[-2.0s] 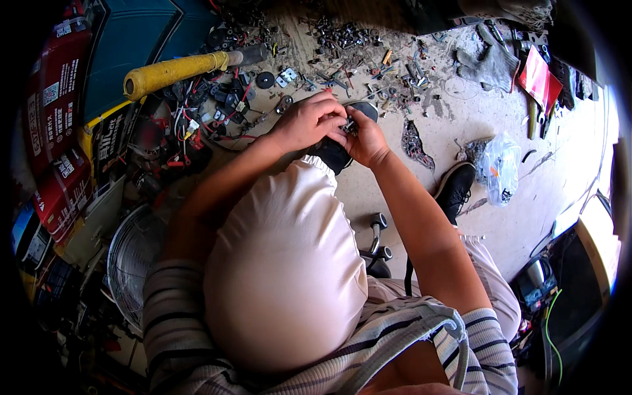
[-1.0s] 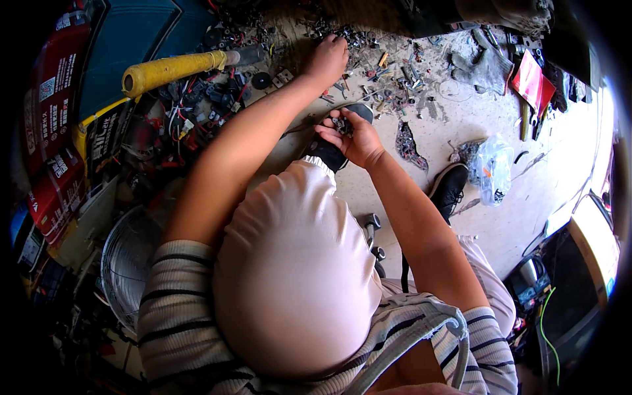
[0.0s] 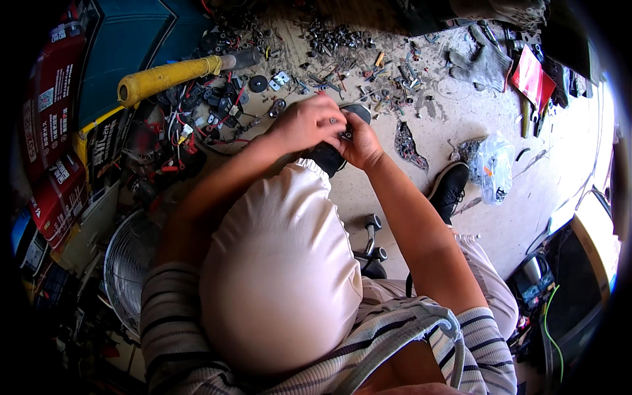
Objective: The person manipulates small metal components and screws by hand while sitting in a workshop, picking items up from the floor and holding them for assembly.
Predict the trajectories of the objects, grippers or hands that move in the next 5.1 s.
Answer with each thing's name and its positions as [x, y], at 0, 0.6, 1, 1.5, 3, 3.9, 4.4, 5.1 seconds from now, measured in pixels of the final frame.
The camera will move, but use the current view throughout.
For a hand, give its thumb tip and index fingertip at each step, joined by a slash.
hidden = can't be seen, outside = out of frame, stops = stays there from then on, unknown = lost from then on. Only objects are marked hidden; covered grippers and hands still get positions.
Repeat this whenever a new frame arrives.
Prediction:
left hand: [338, 122]/[336, 117] [329, 67]/[331, 59] [351, 57]/[348, 53] [348, 69]/[349, 58] [334, 73]/[339, 64] [331, 61]/[327, 54] [331, 67]/[331, 60] [339, 65]/[345, 58]

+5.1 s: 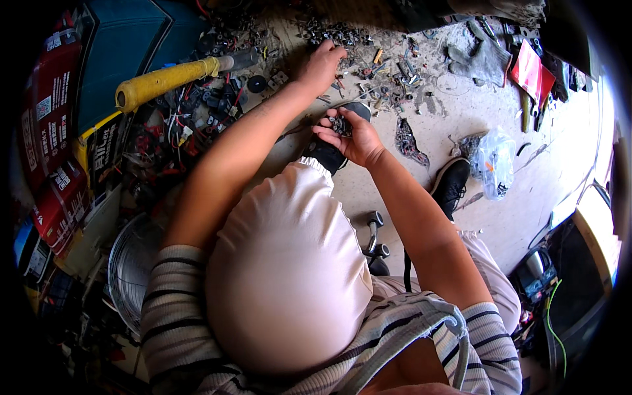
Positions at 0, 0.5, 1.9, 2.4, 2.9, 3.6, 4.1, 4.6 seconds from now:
left hand: [337, 62]/[344, 56] [323, 56]/[324, 59] [340, 51]/[333, 45] [324, 45]/[327, 48] [325, 49]/[330, 52] [339, 56]/[335, 52] [342, 63]/[340, 58] [348, 50]/[347, 48]

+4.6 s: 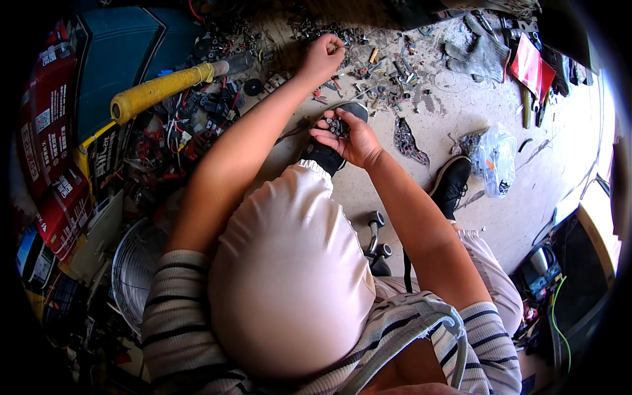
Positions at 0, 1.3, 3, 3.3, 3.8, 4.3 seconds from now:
left hand: [344, 50]/[342, 49] [334, 49]/[335, 49] [346, 102]/[354, 105] [356, 133]/[359, 137] [313, 46]/[308, 43] [310, 60]/[304, 54]

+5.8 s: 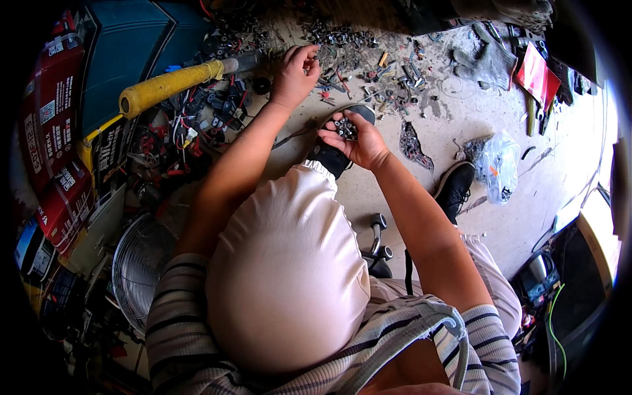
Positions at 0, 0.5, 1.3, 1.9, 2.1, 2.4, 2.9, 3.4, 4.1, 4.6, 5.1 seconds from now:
left hand: [317, 61]/[317, 49] [302, 46]/[306, 45] [318, 61]/[315, 58] [312, 66]/[309, 63] [312, 64]/[309, 61] [296, 64]/[295, 65] [288, 70]/[291, 71] [292, 74]/[294, 74] [307, 77]/[304, 72] [291, 77]/[289, 74] [301, 73]/[293, 69]

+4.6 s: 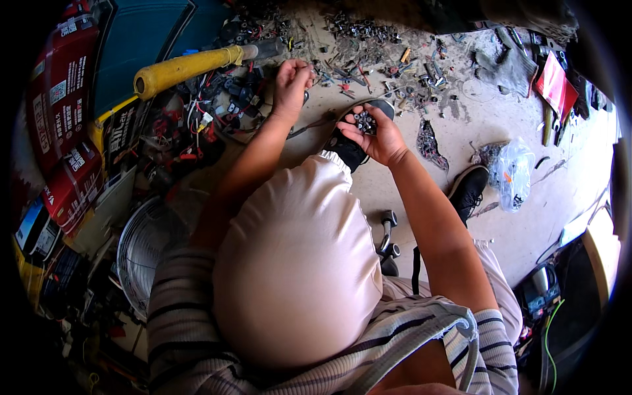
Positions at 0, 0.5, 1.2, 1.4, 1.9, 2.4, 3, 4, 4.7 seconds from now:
left hand: [310, 67]/[308, 65] [320, 64]/[313, 59] [318, 76]/[315, 71] [313, 78]/[310, 73] [317, 78]/[317, 75] [322, 69]/[321, 68] [325, 63]/[330, 69] [341, 58]/[336, 54] [357, 121]/[364, 117]

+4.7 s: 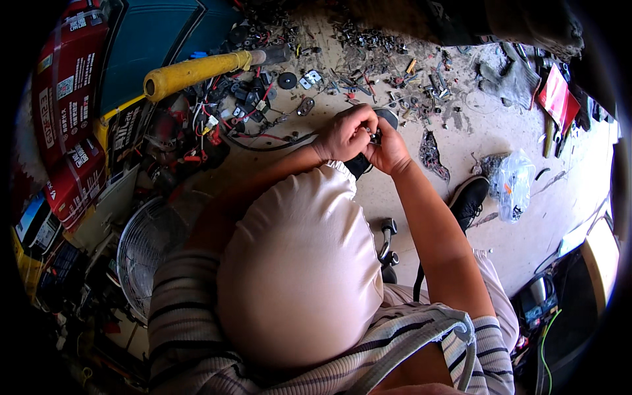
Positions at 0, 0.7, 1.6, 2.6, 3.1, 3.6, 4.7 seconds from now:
handful of small metal nuts and screws: [374, 137] [374, 138] [365, 131] [458, 223] [517, 289] [556, 284] [563, 280]
left hand: [363, 130]/[369, 126] [372, 107]/[379, 106] [351, 58]/[352, 54] [505, 120]/[499, 106] [520, 380]/[527, 372] unknown
right hand: [375, 117]/[359, 118] [374, 117]/[359, 116] [369, 115]/[357, 119] [474, 218]/[467, 212] [540, 285]/[534, 282] [580, 277]/[576, 275] [583, 275]/[579, 268]

